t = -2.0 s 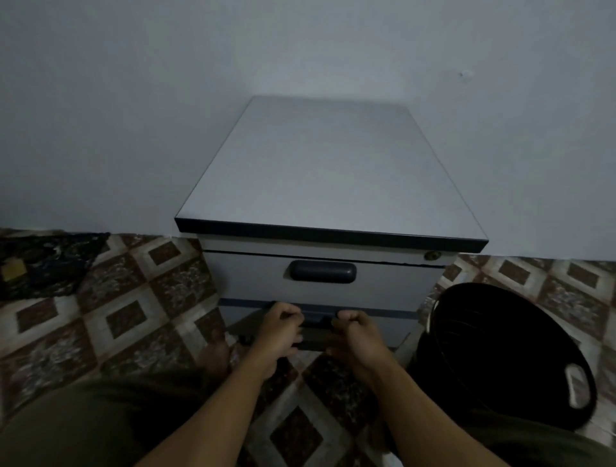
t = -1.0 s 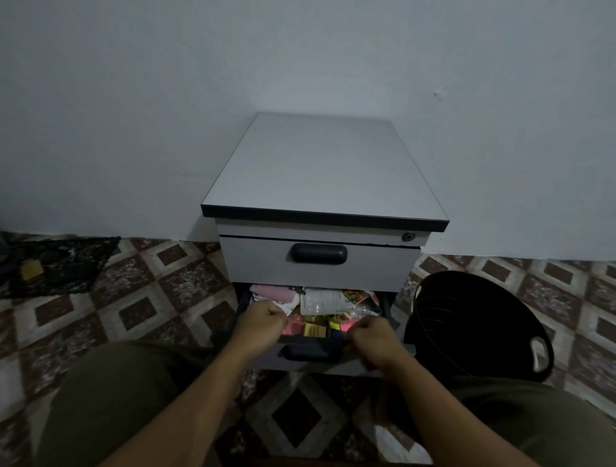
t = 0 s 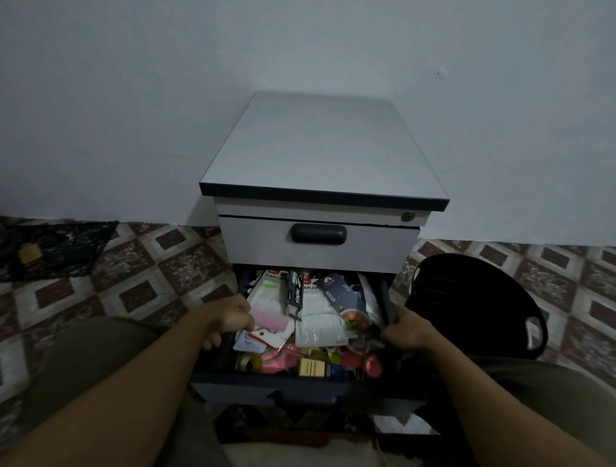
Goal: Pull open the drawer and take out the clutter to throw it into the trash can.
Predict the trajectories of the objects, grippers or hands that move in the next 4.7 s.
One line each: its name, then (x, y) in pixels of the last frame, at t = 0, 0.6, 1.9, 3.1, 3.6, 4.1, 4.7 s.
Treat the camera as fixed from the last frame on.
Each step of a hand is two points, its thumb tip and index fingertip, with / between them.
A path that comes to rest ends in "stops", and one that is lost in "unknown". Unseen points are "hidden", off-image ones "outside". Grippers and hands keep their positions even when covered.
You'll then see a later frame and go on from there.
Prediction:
lower drawer with gray front: (311, 339) (312, 344) (312, 354) stops
bundle of empty stationery packaging: (310, 310) (310, 310) (310, 335) (310, 338) (311, 337) (312, 339) (319, 338)
left hand: (254, 324)/(252, 307) (261, 308)/(250, 279) (284, 312)/(279, 285) (309, 327)/(290, 290) (312, 327)/(295, 288) (312, 336)/(298, 294) (318, 326)/(302, 288)
right hand: (377, 336)/(385, 325) (378, 320)/(381, 299) (346, 330)/(356, 305) (322, 330)/(334, 301) (315, 334)/(333, 296) (311, 337)/(325, 295) (317, 332)/(328, 292)

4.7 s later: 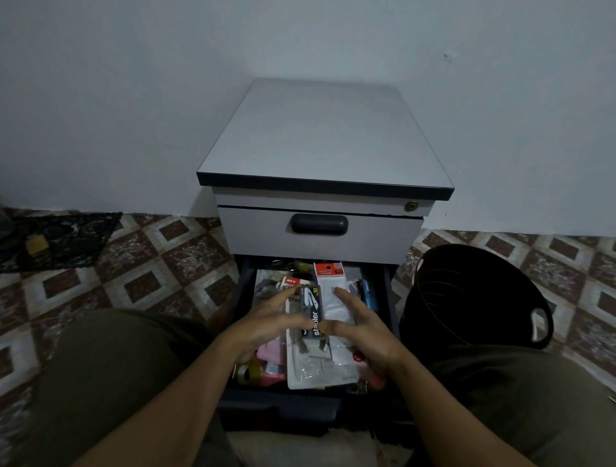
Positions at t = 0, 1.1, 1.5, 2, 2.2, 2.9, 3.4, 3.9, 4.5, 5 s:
bundle of empty stationery packaging: (319, 329) (390, 315) (380, 314) (463, 289) (504, 276) (487, 296) (446, 315) stops
bunch of paper cards and plastic wrappers: hidden hidden hidden hidden hidden (312, 294) (312, 294) (312, 294) (314, 316) (315, 321)
left hand: (317, 318)/(303, 279) (396, 300)/(395, 267) (389, 301)/(379, 259) (496, 279)/(483, 250) (540, 254)/(528, 239) (502, 283)/(494, 267) (485, 290)/(469, 267) (407, 268)/(400, 254) (295, 295)/(283, 277) (297, 304)/(298, 297)
right hand: (316, 323)/(328, 283) (401, 304)/(410, 268) (389, 307)/(400, 269) (481, 272)/(482, 243) (525, 254)/(528, 247) (504, 282)/(510, 268) (482, 295)/(494, 280) (434, 272)/(430, 263) (338, 302)/(350, 287) (334, 309)/(348, 292)

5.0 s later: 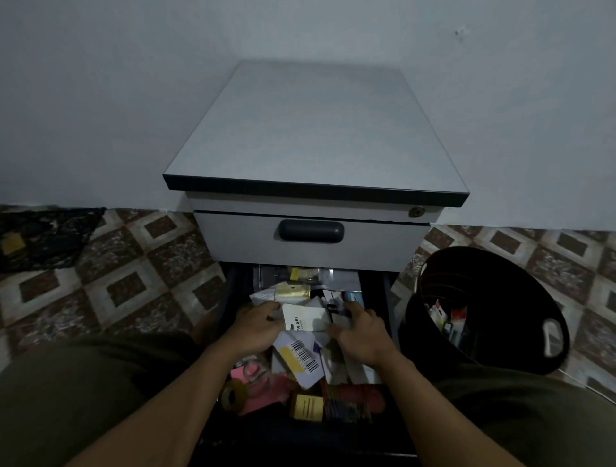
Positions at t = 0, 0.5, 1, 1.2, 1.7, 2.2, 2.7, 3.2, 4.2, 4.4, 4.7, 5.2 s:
bunch of paper cards and plastic wrappers: (308, 335) (306, 336) (309, 333) (309, 335) (309, 330) (307, 331) (310, 333) (308, 330) (306, 337) (305, 344) (302, 344) (299, 346)
left hand: (287, 319)/(288, 309) (277, 299)/(276, 279) (284, 288)/(281, 276) (280, 286)/(282, 283) (273, 304)/(270, 295) (295, 355)/(283, 317) (302, 341)/(290, 307) (303, 317)/(295, 306) (299, 323)/(294, 318) (290, 343)/(283, 338) (287, 343)/(273, 316) (280, 346)/(282, 336)
right hand: (328, 324)/(344, 302) (336, 312)/(343, 295) (326, 291)/(337, 283) (330, 288)/(339, 290) (352, 298)/(352, 315) (345, 340)/(352, 326) (335, 341)/(352, 314) (331, 312)/(339, 317) (327, 326)/(329, 318) (317, 311)/(326, 323) (310, 330)/(328, 321) (307, 339)/(325, 327)

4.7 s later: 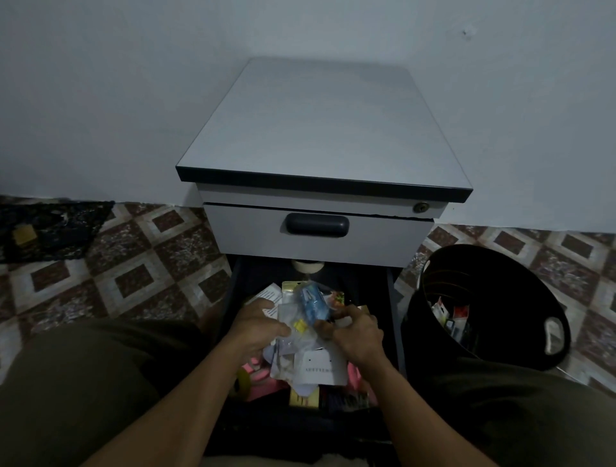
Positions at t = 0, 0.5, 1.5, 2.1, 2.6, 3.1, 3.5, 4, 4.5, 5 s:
bunch of paper cards and plastic wrappers: (306, 335) (303, 337) (308, 328) (303, 335) (301, 331) (300, 332) (301, 336) (290, 333) stops
small yellow and blue box: (313, 398) (313, 398) (313, 398) (313, 398) (313, 398) (313, 398) (313, 398) (313, 398) (312, 397) (369, 343)
left hand: (291, 334)/(278, 308) (285, 336)/(286, 326) (300, 314)/(302, 291) (292, 342)/(300, 309) (289, 331)/(295, 304) (288, 333)/(291, 308) (288, 340)/(297, 306) (274, 339)/(283, 308) stops
right hand: (314, 321)/(331, 313) (311, 330)/(329, 319) (321, 320)/(331, 306) (313, 324)/(321, 299) (313, 320)/(319, 305) (310, 327)/(314, 312) (313, 334)/(314, 313) (348, 342)/(343, 347) (354, 393)/(335, 369) (391, 320)/(379, 307)

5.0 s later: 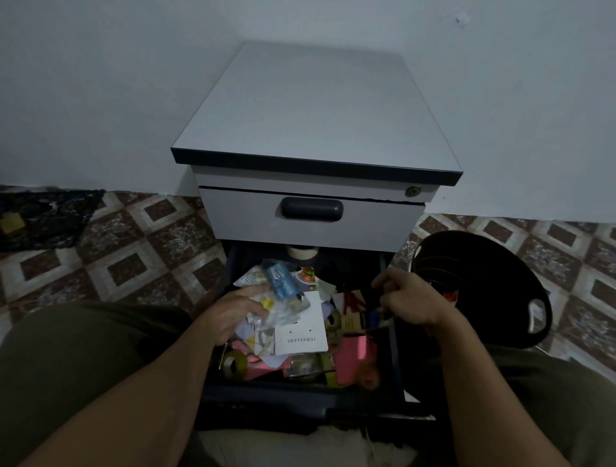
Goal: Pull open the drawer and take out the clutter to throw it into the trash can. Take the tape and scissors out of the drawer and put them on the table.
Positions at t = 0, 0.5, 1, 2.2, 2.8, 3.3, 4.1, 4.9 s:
bunch of paper cards and plastic wrappers: (285, 313) (284, 317) (288, 315) (412, 315) (525, 273) (480, 291) (455, 301) (455, 301)
small yellow and blue box: (362, 322) (315, 289) (310, 285) (428, 262) (541, 242) (499, 289) hidden (468, 299)
clear plastic blister pack: hidden hidden hidden hidden hidden hidden (282, 338) (270, 342)
left hand: (267, 318)/(276, 290) (268, 321)/(278, 293) (268, 321)/(280, 290) (384, 300)/(396, 284) (492, 261)/(495, 253) (485, 257)/(457, 254) (327, 260)/(325, 259) (261, 311)/(263, 314)
right hand: (383, 300)/(372, 288) (329, 306)/(327, 289) (309, 302)/(312, 286) (432, 278)/(430, 272) (551, 251)/(548, 257) (525, 266)/(525, 266) (414, 270)/(404, 265) (303, 345)/(296, 324)

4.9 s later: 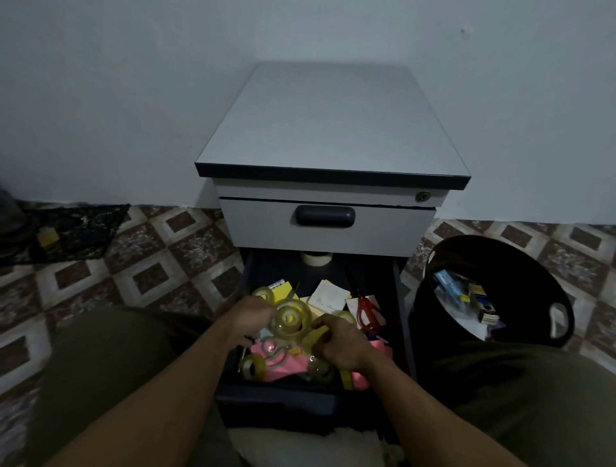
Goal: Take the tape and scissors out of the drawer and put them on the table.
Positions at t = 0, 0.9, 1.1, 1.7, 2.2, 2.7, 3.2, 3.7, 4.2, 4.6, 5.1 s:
clear plastic blister pack: (287, 345) (394, 310) (421, 302) (477, 292) (457, 295) stops
cream masking tape roll: (317, 258) (317, 258) (317, 258) (317, 258) (317, 258) (317, 258) (317, 258) (317, 258) (315, 260) (319, 263) (327, 266)
clear yellowish tape roll: (290, 319) (290, 319) (290, 319) (290, 319) (290, 319) (290, 319) (294, 315) (298, 316) (295, 310) (294, 308) (289, 303)
left hand: (278, 315)/(280, 318) (325, 318)/(316, 294) (325, 319)/(317, 295) (337, 311)/(326, 290) (329, 305)/(320, 284) (299, 289)/(291, 278) (300, 331)/(286, 292) (307, 338)/(295, 285) (313, 323)/(295, 287) (311, 322)/(294, 291) (299, 326)/(285, 278)
right hand: (319, 349)/(312, 328) (421, 304)/(406, 293) (443, 297)/(427, 282) (515, 302)/(506, 287) (477, 283)/(474, 269) (391, 293)/(388, 278) (344, 323)/(344, 309) (326, 316)/(331, 294) (306, 293)/(308, 263) (312, 288)/(308, 267) (326, 295)/(323, 284)

